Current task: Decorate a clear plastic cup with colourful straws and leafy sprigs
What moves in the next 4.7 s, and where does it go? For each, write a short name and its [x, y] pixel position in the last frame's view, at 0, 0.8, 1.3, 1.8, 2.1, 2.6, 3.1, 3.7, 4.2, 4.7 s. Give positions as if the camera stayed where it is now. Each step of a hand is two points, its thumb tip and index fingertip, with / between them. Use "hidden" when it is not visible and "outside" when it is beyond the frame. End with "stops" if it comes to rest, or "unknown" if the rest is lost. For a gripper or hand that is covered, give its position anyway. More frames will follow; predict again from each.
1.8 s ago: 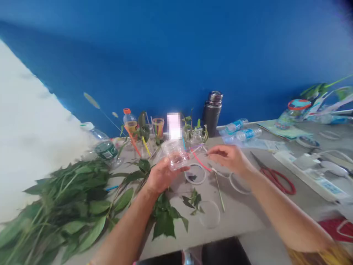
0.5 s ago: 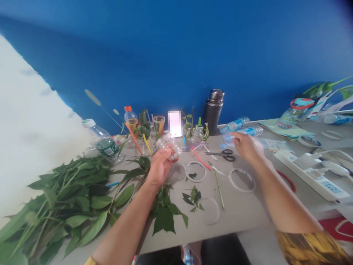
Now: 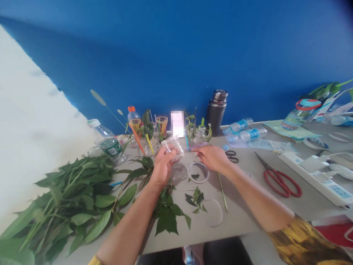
clear plastic cup: [173, 148] [175, 148] [173, 147] [173, 146] [174, 148] [183, 153] stops
white tape roll: [198, 172] [198, 172] [198, 172] [198, 172] [199, 174] [204, 165] [201, 167] [201, 167] [200, 165] [200, 164]
left hand: [176, 151]/[174, 147] [175, 151]/[176, 146] [171, 149]/[175, 146] [173, 150]/[175, 145] [175, 151]/[176, 146] [183, 155]/[180, 149] [182, 154]/[181, 147] [186, 158]/[182, 148] [180, 155]/[182, 148] [179, 155]/[182, 149]
right hand: [198, 155]/[195, 155] [200, 146]/[209, 159] [190, 179]/[182, 175] [194, 161]/[190, 163] [198, 163]/[195, 164] [193, 160]/[193, 161] [194, 162]/[193, 162] [195, 162]/[194, 164] stops

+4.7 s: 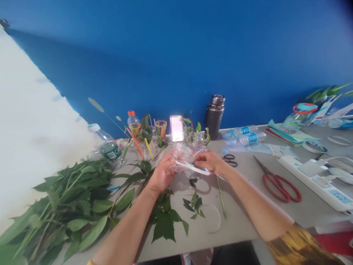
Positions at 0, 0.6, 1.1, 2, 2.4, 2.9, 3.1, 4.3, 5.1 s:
left hand: [177, 160]/[180, 153] [176, 157]/[182, 154] [177, 157]/[183, 157] [173, 154]/[177, 153] [172, 153]/[179, 152] [176, 156]/[182, 153] [175, 155]/[181, 152] [183, 162]/[181, 151] [182, 160]/[180, 155]
right hand: [194, 165]/[195, 166] [197, 168]/[194, 164] [193, 158]/[200, 167] [190, 165]/[191, 164] [191, 161]/[191, 164] [190, 160]/[191, 162] [191, 161]/[191, 163] [192, 158]/[192, 159] [192, 160]/[192, 164]

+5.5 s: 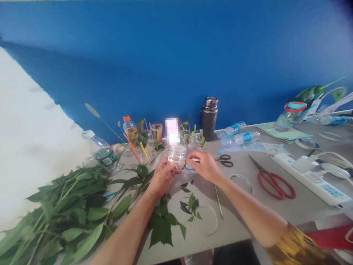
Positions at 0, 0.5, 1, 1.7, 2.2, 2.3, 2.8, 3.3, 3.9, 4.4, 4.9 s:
white tape roll: [191, 163] [193, 160] [193, 160] [194, 159] [192, 161] [191, 162] [184, 180] stops
black scissors: [223, 160] [223, 160] [223, 160] [223, 160] [223, 160] [223, 160] [223, 160] [221, 159] [224, 160] [219, 164] [209, 164]
left hand: [176, 163]/[177, 158] [179, 166]/[177, 158] [175, 162]/[168, 156] [177, 166]/[178, 155] [180, 165]/[174, 155] [179, 164]/[174, 154] [180, 167]/[173, 155] [180, 168]/[174, 154] [179, 169]/[172, 153] [178, 167]/[172, 151] [181, 167]/[172, 150]
right hand: [188, 160]/[188, 163] [187, 161]/[187, 161] [189, 159]/[188, 160] [189, 159]/[188, 159] [186, 161]/[186, 161] [185, 162]/[185, 162] [193, 156]/[195, 163] [230, 162]/[226, 162] [232, 162]/[230, 163] [227, 171]/[224, 162] [219, 166]/[222, 164]

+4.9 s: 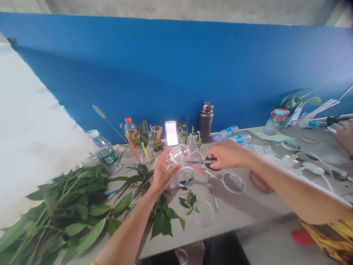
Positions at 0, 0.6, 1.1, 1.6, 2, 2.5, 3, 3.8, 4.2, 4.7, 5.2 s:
clear plastic cup: [176, 157] [179, 156] [179, 157] [174, 150] [173, 149] [167, 152] [172, 150] [172, 152] [172, 152] [170, 149] [163, 150]
white tape roll: [185, 177] [185, 176] [186, 177] [191, 169] [186, 172] [178, 179] [180, 180] [180, 180] [180, 179] [179, 177] [183, 168]
black scissors: [206, 162] [206, 161] [205, 162] [217, 163] [211, 170] [221, 165] [224, 169] hidden hidden [226, 166] [226, 166]
pink-red straw: [198, 169] [198, 169] [198, 169] [198, 169] [198, 169] [198, 169] [198, 169] [198, 169] [182, 169] stops
white strip of tape backing: [214, 175] [214, 175] [214, 175] [214, 175] [214, 175] [214, 175] [214, 175] [214, 175] [213, 173] [216, 225] [218, 239]
left hand: [181, 165]/[172, 149] [182, 166]/[174, 150] [182, 165]/[175, 149] [174, 158]/[175, 158] [171, 156]/[176, 155] [164, 153]/[168, 157] [169, 155]/[172, 156] [169, 157]/[173, 158] [171, 157]/[173, 157] [166, 155]/[171, 157] [157, 152]/[167, 155]
right hand: [215, 164]/[218, 161] [214, 162]/[216, 161] [213, 163]/[217, 161] [217, 169]/[225, 168] [211, 177]/[218, 177] [223, 171]/[224, 171] [232, 167]/[227, 165] [203, 161]/[201, 162] [206, 163]/[207, 167] [208, 195]/[202, 191] [184, 167]/[187, 168]

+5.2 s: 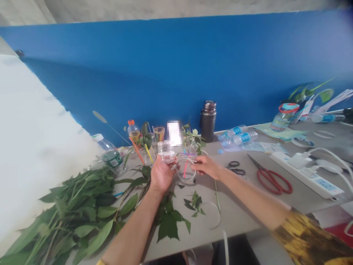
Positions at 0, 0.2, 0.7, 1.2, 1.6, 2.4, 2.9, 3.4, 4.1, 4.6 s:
clear plastic cup: [166, 151] [169, 153] [175, 155] [179, 157] [177, 157] [176, 158] [181, 160] [178, 158] [178, 160] [179, 164]
white tape roll: [186, 169] [190, 169] [189, 172] [190, 176] [192, 171] [191, 170] [192, 171] [189, 162] [191, 174] [195, 176]
left hand: [160, 154]/[170, 156] [163, 154]/[172, 155] [171, 159]/[174, 156] [179, 164]/[183, 160] [179, 161]/[180, 154] [174, 161]/[178, 156] [182, 165]/[184, 159] [177, 161]/[180, 158] [178, 160]/[177, 158] [179, 161]/[177, 157]
right hand: [188, 168]/[191, 169] [190, 167]/[191, 169] [186, 166]/[189, 171] [186, 170]/[190, 174] [190, 166]/[192, 171] [190, 162]/[187, 160] [193, 159]/[190, 159] [187, 168]/[187, 150] [192, 170]/[183, 154] [195, 174]/[182, 154]

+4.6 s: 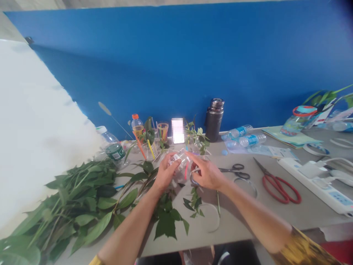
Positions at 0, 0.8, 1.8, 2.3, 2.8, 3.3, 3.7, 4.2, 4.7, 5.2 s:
white tape roll: [196, 176] [196, 175] hidden hidden [195, 174] [195, 171] [195, 169] [197, 167] [198, 166] [197, 169]
left hand: [181, 160]/[179, 155] [184, 164]/[179, 155] [182, 163]/[178, 159] [180, 160]/[177, 154] [180, 161]/[176, 154] [177, 158]/[177, 156] [178, 160]/[178, 156] [176, 160]/[180, 157] [188, 166]/[185, 156] [188, 165]/[189, 158]
right hand: [196, 173]/[184, 152] [196, 176]/[184, 154] [196, 179]/[182, 156] [193, 163]/[190, 154] [193, 161]/[192, 166] [192, 163]/[189, 168] [193, 163]/[189, 166] [191, 166]/[189, 167] [192, 162]/[193, 165] [193, 161]/[194, 168]

